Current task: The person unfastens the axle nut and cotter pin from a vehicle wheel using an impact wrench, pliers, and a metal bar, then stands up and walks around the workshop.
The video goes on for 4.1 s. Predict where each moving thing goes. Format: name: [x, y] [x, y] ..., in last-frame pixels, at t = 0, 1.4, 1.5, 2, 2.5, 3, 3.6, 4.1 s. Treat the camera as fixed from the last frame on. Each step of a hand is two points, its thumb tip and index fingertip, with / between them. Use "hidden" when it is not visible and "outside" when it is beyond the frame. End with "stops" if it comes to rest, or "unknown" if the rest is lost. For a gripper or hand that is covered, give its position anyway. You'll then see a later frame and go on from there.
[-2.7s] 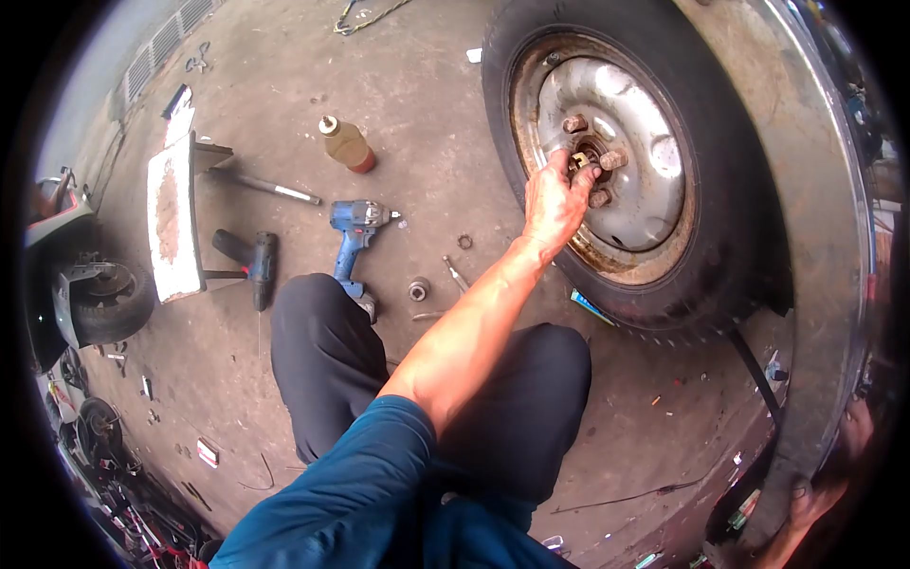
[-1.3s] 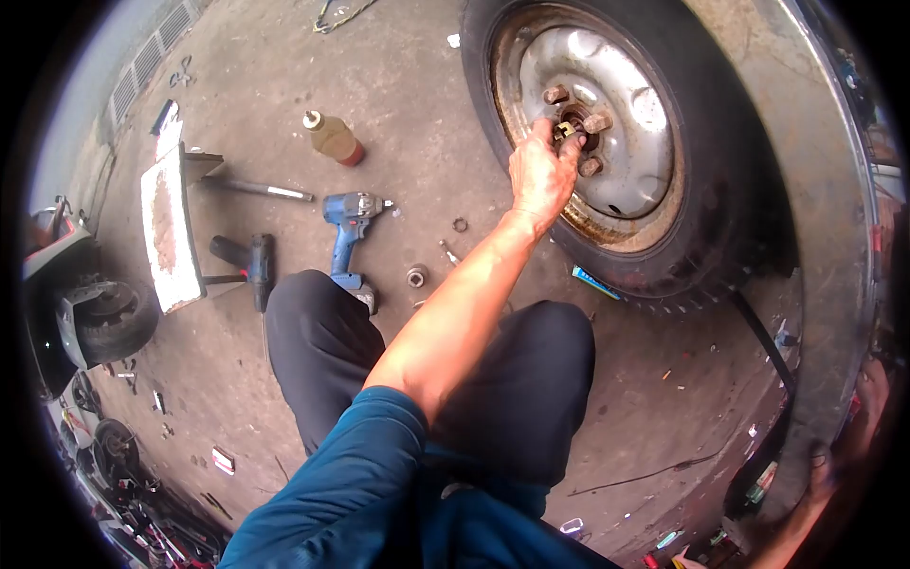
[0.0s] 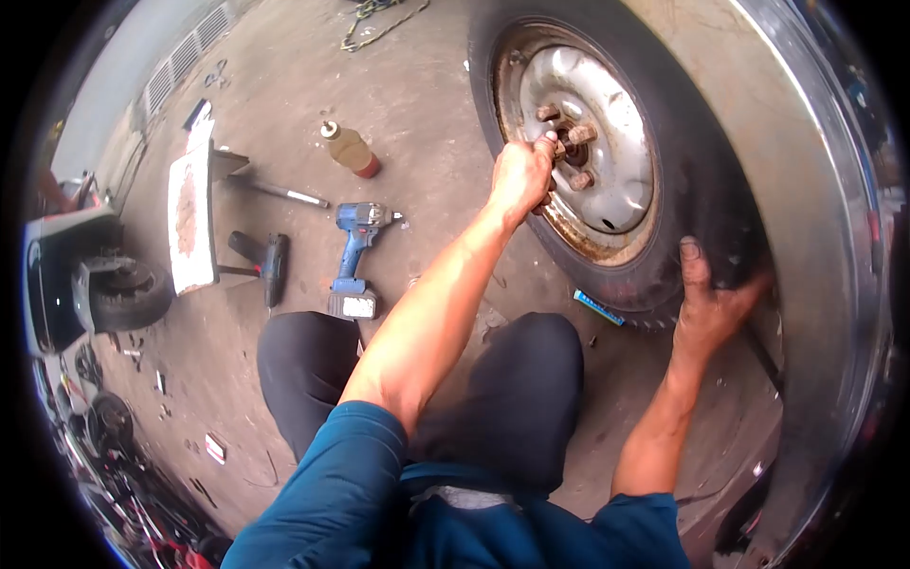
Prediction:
left hand: [554, 136]/[550, 168] [560, 162]/[547, 141] [560, 165]/[547, 142] [561, 164]/[550, 142] [563, 162]/[550, 138] [567, 157]/[549, 137] [564, 154]/[550, 152] [563, 163]/[552, 138]
right hand: [687, 235]/[766, 225] [691, 269]/[753, 272] stops

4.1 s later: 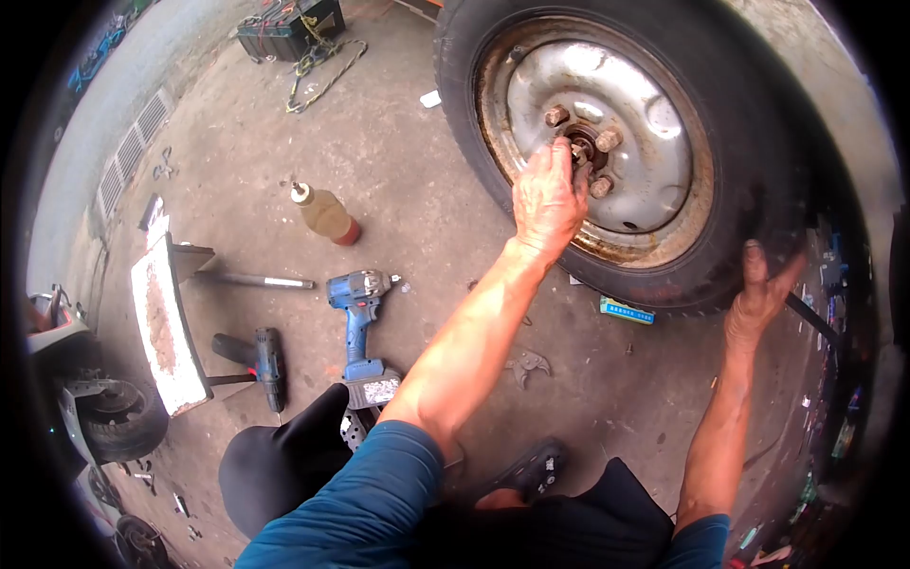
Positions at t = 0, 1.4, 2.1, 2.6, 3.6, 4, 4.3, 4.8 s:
blue cordless impact wrench: [360, 324] [360, 324] [360, 324] [360, 319] [389, 362] [416, 377] [405, 354] [411, 346]
large steel socket: [441, 346] [441, 346] [441, 346] [448, 334] [472, 296] [493, 292] [510, 263] [509, 241]
left hand: [584, 168]/[568, 143] [597, 167]/[566, 154] [496, 231]/[482, 196] [372, 328]/[362, 317] [412, 381]/[414, 356] [418, 378]/[414, 343] [434, 363]/[429, 337] [431, 361]/[431, 324]

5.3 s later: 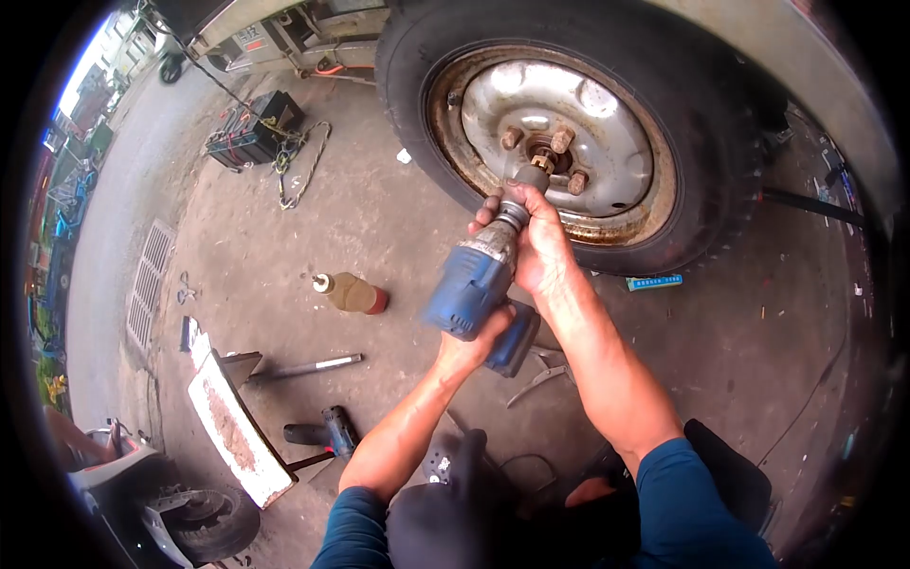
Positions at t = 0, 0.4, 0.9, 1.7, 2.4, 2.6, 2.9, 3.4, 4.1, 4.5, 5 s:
blue cordless impact wrench: [478, 299] [494, 274] [492, 263] [484, 267] [482, 266] [484, 267] [486, 267] [485, 263] [434, 385] [434, 398] [437, 400]
large steel socket: [530, 181] [539, 167] [541, 168] [543, 166] [545, 165] [546, 165] [548, 163] [545, 167] [465, 309] [451, 325] [448, 328]
left hand: [508, 311]/[502, 293] [508, 293]/[503, 274] [519, 282]/[516, 272] [521, 283]/[513, 268] [522, 280]/[515, 263] [523, 281]/[515, 261] [523, 281]/[515, 261] [520, 274]/[514, 260] [447, 380]/[452, 374] [440, 386]/[445, 382] [443, 404]/[434, 419]
right hand: [517, 181]/[501, 196] [531, 172]/[514, 182] [741, 198]/[750, 170] [743, 199]/[747, 167] [745, 202]/[744, 171] [745, 202]/[745, 172] [745, 204]/[743, 172] [534, 149]/[511, 170] [465, 321]/[471, 325] [710, 213]/[725, 206] [722, 176]/[718, 160]

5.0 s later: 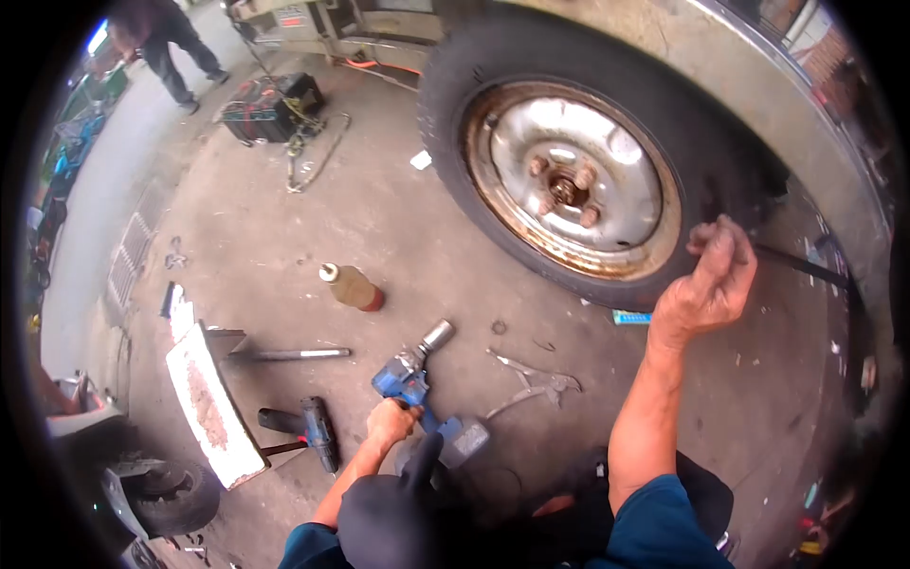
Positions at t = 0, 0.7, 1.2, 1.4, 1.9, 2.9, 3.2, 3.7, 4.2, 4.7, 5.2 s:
blue cordless impact wrench: [421, 404] [411, 387] [411, 387] [411, 387] [411, 387] [411, 387] [411, 387] [423, 402] [425, 399] [435, 402] [435, 402]
thin bent cotter pin: [545, 346] [545, 346] [545, 346] [545, 346] [545, 346] [545, 346] [545, 346] [545, 346] [544, 346] [490, 317] [521, 193]
left hand: [427, 409]/[415, 422] [554, 420]/[546, 405] [570, 455]/[573, 439] [565, 457]/[570, 441] [565, 455]/[569, 433] [568, 468]/[571, 443] [558, 453]/[564, 430] [429, 407]/[426, 401] [451, 411]/[448, 405] [482, 346]/[486, 326] [523, 199]/[515, 200]
right hand: [725, 232]/[723, 218] [745, 247]/[764, 239] [743, 247]/[751, 227] [733, 268]/[740, 244] [759, 271]/[751, 250] [762, 216]/[757, 209] [754, 172]/[750, 169] [711, 304]/[705, 299] [549, 354]/[550, 347] [497, 321]/[485, 325] [567, 266]/[558, 270]

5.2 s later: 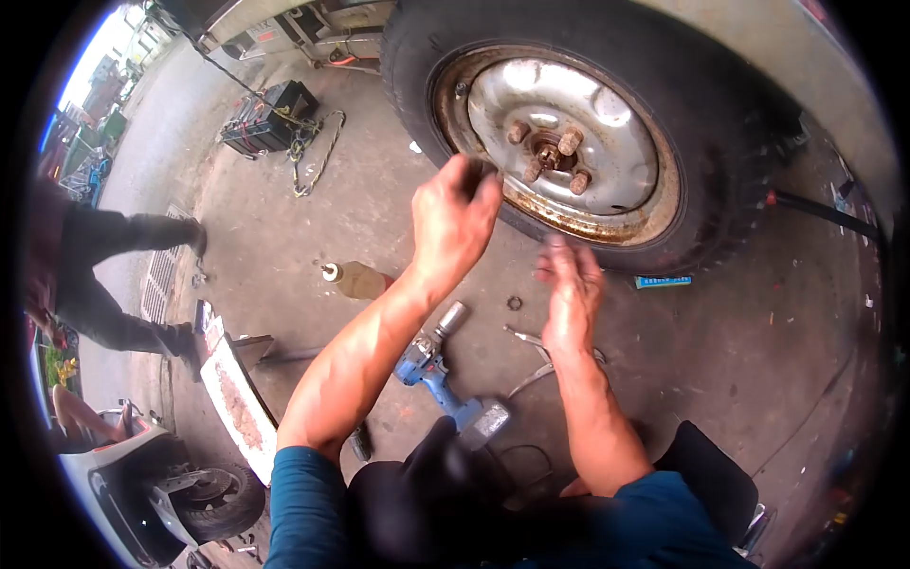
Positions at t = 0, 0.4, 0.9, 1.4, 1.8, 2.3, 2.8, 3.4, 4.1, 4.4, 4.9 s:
thin bent cotter pin: [493, 168] [525, 152] [539, 144] [545, 138] [542, 141] hidden hidden hidden [540, 151] [542, 146] hidden
left hand: [492, 174]/[486, 177] [522, 153]/[520, 160] [538, 155]/[528, 153] [541, 137]/[533, 142] [538, 141]/[532, 148] [557, 143]/[537, 152] [551, 147]/[538, 147] [548, 135]/[533, 142] [531, 153]/[527, 163] [536, 147]/[532, 151] [538, 151]/[531, 155]
right hand: [556, 239]/[550, 243] [588, 252]/[582, 255] [602, 259]/[600, 257] [751, 167]/[777, 145] [749, 174]/[767, 135] [746, 209]/[759, 176] [750, 197]/[763, 170] [748, 159]/[762, 125] [743, 168]/[764, 137] [746, 167]/[762, 132] [748, 175]/[759, 146]

